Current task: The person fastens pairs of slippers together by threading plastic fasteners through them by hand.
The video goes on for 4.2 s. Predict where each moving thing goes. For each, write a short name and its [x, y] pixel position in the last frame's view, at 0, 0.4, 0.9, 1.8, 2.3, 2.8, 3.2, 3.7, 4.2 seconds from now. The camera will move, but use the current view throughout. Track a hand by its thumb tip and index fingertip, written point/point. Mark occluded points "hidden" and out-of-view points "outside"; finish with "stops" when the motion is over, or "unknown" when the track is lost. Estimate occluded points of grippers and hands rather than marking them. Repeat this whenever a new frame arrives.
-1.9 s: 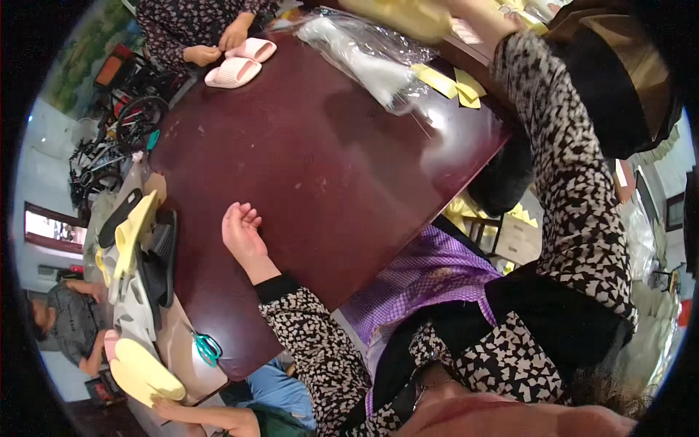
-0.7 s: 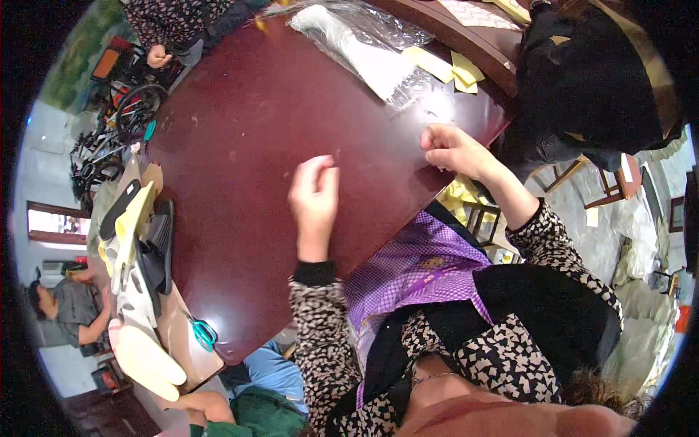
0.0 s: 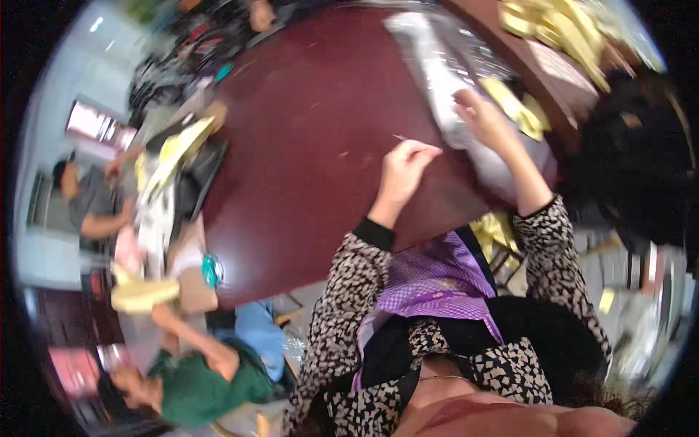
pair of yellow slippers: [145, 294] [145, 294] [145, 294] [282, 201] [324, 170] [353, 149] [351, 158] stops
thin clear plastic fastener: [421, 144] [423, 173] [338, 250] [346, 144] [400, 80] [405, 79] [369, 90] [398, 204] [377, 154]
left hand: [431, 155]/[433, 149] [444, 189]/[446, 195] [360, 254]/[365, 256] [268, 210]/[256, 204] [317, 170]/[307, 174] [345, 151]/[337, 147] [356, 155]/[354, 144] [360, 221]/[360, 216] [348, 183]/[346, 185]
right hand: [458, 111]/[456, 98] [458, 95]/[452, 81] [461, 87]/[458, 73] [366, 157]/[364, 158] [400, 95]/[393, 101] [415, 101]/[409, 111] [397, 126]/[396, 135] [410, 178]/[408, 185] [391, 142]/[390, 148]

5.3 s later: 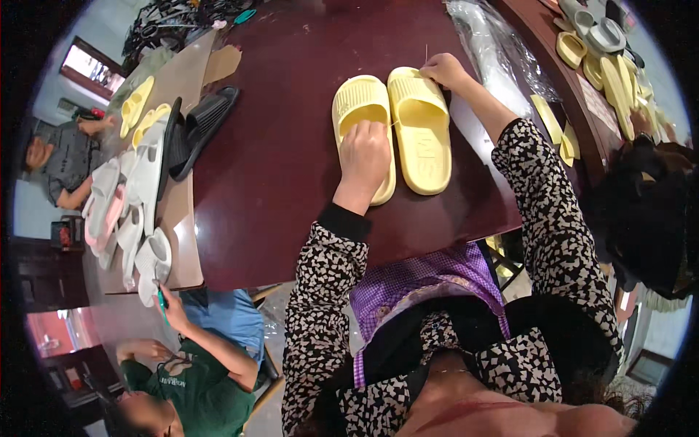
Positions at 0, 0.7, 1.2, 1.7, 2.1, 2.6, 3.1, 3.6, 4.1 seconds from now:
pair of yellow slippers: [392, 133] [392, 133] [392, 133] [407, 177] [411, 189] stops
thin clear plastic fastener: [424, 68] [350, 75] [353, 66] [364, 96] [373, 92] [370, 113] [368, 117] stops
left hand: [383, 130]/[379, 133] [379, 131]/[378, 132] [380, 128]/[380, 124] [361, 113]/[360, 102] [367, 119]/[369, 119] [356, 116]/[358, 115] stops
right hand: [418, 66]/[428, 74] [360, 79]/[361, 81] [360, 70]/[360, 76] [373, 98]/[372, 104] [379, 101]/[374, 105] [384, 121]/[379, 125] stops

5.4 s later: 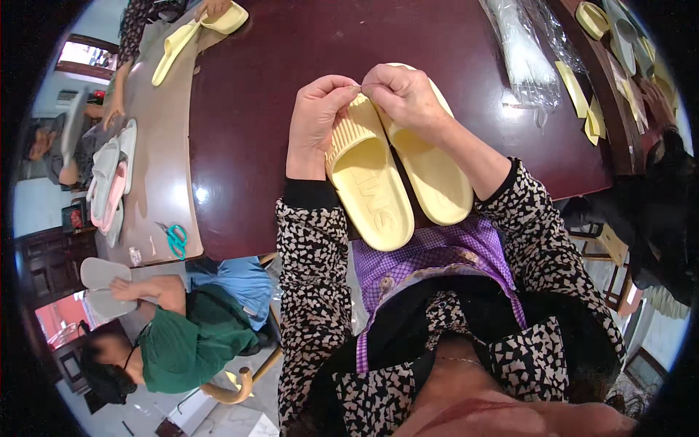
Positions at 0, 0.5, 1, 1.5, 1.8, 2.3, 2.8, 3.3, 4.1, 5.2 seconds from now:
pair of yellow slippers: [396, 163] [396, 163] [402, 148] [585, 35] [635, 64] stops
thin clear plastic fastener: [359, 87] [347, 75] hidden hidden hidden hidden hidden hidden hidden hidden
thin clear plastic fastener: hidden hidden hidden hidden hidden [526, 93] [540, 126] [537, 185] [380, 207] [426, 59]
left hand: [356, 87]/[357, 84] [325, 77]/[327, 73] [304, 79]/[305, 74] [293, 81]/[296, 75] [307, 75]/[310, 70] [302, 77]/[303, 72] [329, 76]/[328, 71] [525, 171]/[540, 167] [322, 191]/[330, 180] [413, 125]/[414, 112]
right hand: [371, 88]/[369, 90] [408, 71]/[406, 68] [389, 141]/[409, 141] [595, 24]/[588, 20] unknown

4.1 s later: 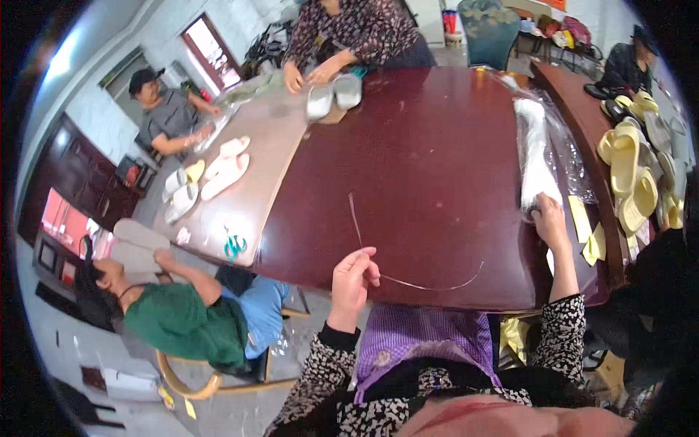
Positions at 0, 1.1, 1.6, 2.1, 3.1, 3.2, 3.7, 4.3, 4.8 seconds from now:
pair of white slippers: [139, 246] [139, 246] [139, 246] [195, 226] [322, 191] [330, 185] [401, 200] [438, 221] [438, 221]
thin clear plastic fastener: [399, 282] [464, 188] hidden hidden [450, 195] [456, 200] [471, 202] [492, 171] [497, 162]
left hand: [365, 254]/[373, 251] [438, 229]/[443, 222] [419, 168]/[424, 92] [396, 187]/[390, 121] [319, 188]/[307, 182] [326, 183]/[318, 179] [397, 191]/[388, 188] [441, 217]/[431, 213] [467, 229]/[475, 229]
right hand: [535, 212]/[538, 195] [462, 190]/[453, 193] [456, 192]/[446, 196] [463, 194]/[456, 196] [455, 192]/[447, 191] [455, 193]/[449, 192] [468, 180]/[465, 181] [491, 172]/[487, 170] [494, 173]/[490, 171]

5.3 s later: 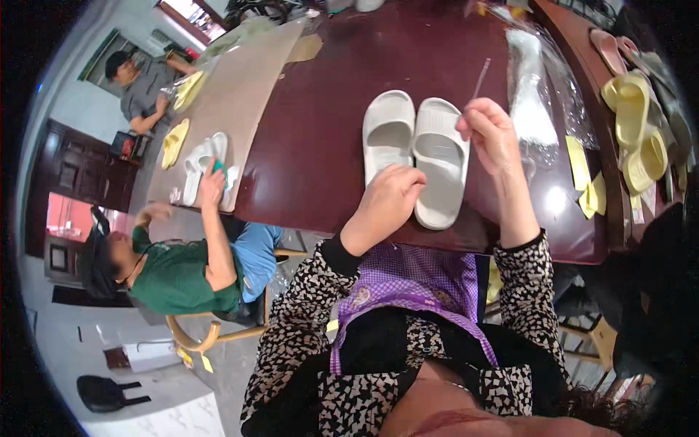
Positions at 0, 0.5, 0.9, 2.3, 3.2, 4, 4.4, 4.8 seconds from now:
thin clear plastic fastener: [474, 101] [467, 189] [445, 220] [464, 108] [416, 82] [400, 82] [402, 84] [405, 88]
left hand: [417, 184]/[419, 178] [409, 213]/[414, 206] [411, 226]/[413, 221] [402, 154]/[402, 153] stops
right hand: [470, 110]/[466, 108] [490, 139]/[486, 136] [456, 182]/[461, 181] [464, 112]/[471, 116] [428, 91]/[427, 86] [410, 91]/[409, 89] [412, 94]/[410, 90] [418, 92]/[417, 90]

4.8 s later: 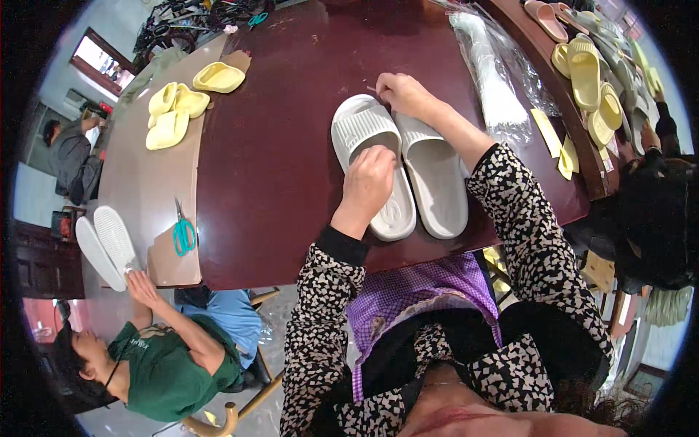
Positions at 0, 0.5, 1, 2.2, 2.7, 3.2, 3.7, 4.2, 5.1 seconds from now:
pair of white slippers: [400, 166] [395, 189] [397, 192] [397, 189] [397, 189] [397, 189] [397, 189] [397, 189] [410, 183]
thin clear plastic fastener: [374, 90] [369, 109] [367, 114] [365, 120] [365, 123] [367, 125] [369, 125] [371, 130] hidden
left hand: [391, 163]/[391, 160] [359, 117]/[361, 109] [357, 117]/[358, 118] [357, 119]/[358, 118] [357, 121]/[357, 120] [359, 123]/[359, 120] [359, 126]/[360, 124] [366, 127]/[367, 124] [354, 133]/[357, 129]
right hand: [384, 92]/[381, 90] [378, 110]/[376, 108] [381, 121]/[380, 119] [382, 127]/[380, 126] [383, 130]/[380, 128] [381, 129]/[380, 127] [382, 129]/[379, 128] [384, 129]/[382, 127] [372, 135]/[372, 132]

